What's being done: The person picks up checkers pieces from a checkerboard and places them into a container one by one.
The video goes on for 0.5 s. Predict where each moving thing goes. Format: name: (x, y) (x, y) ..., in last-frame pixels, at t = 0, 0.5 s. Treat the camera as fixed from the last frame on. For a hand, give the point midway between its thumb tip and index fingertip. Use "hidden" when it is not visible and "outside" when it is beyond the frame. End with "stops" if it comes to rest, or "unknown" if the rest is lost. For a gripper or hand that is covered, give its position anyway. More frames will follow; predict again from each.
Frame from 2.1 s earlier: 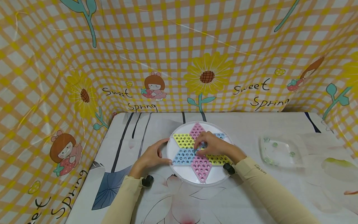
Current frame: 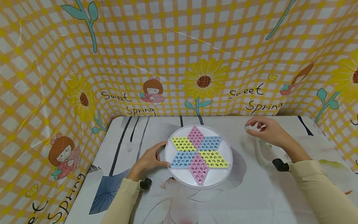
small glass marble: (247, 128) (271, 130)
right hand: (254, 128) (277, 131)

